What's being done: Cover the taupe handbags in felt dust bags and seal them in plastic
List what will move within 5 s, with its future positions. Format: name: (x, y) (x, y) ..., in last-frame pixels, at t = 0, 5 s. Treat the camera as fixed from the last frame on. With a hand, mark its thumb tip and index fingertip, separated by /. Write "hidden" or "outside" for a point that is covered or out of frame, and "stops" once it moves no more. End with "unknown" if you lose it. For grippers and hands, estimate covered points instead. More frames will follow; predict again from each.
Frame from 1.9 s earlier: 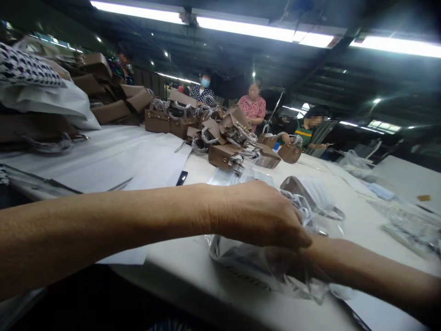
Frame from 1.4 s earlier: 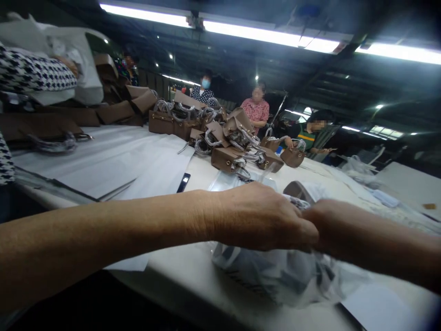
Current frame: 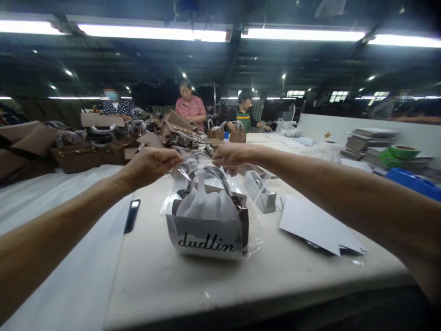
left hand: (183, 160)/(179, 166) (197, 210)/(198, 209)

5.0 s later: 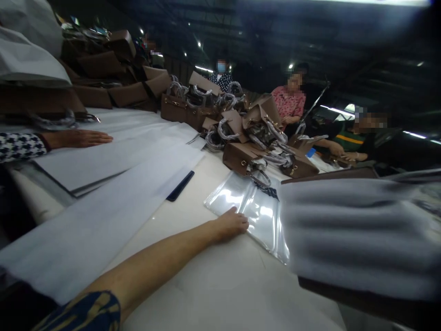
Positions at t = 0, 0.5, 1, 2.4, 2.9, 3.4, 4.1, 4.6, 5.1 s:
taupe handbag with white felt wrap: hidden (241, 165) hidden (217, 162) stops
clear plastic bag with black logo: (249, 208) (271, 220) (255, 214) (268, 209) (267, 210) (275, 213) (284, 214) (289, 218) (283, 216)
white and brown cardboard sheet: hidden hidden hidden hidden hidden hidden outside outside (286, 307)
left hand: (245, 232)/(246, 231) (248, 235)/(247, 222) (240, 220)/(240, 223) (255, 228)/(252, 230) (263, 217)/(261, 221) (272, 201)/(269, 203) (276, 207)/(274, 205) (278, 208)/(275, 207) (280, 213)/(275, 213)

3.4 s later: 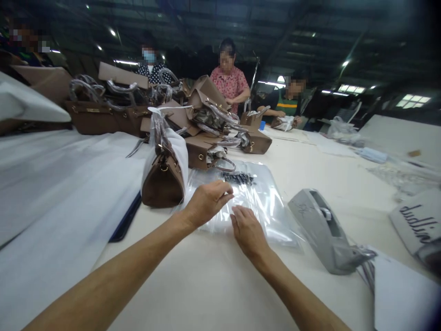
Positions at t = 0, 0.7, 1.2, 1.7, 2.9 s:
clear plastic bag with black logo: (241, 202) (246, 203) (251, 204) (246, 206) (245, 200)
white and brown cardboard sheet: hidden outside outside (260, 315) (235, 187)
left hand: (231, 194)/(229, 196) (236, 200)/(235, 196) (239, 200)/(237, 198) (242, 205)/(238, 205) (240, 210)/(236, 212)
right hand: (232, 216)/(232, 208) (265, 283)/(264, 281) outside (322, 307)/(302, 301) (261, 225)/(259, 215)

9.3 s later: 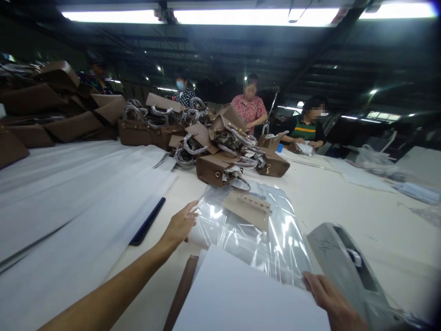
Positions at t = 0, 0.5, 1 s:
clear plastic bag with black logo: (248, 230) (251, 232) (251, 240)
white and brown cardboard sheet: (247, 209) (251, 214) (251, 217)
left hand: (198, 211)/(199, 201) (201, 228)/(200, 226) (207, 226)/(213, 229)

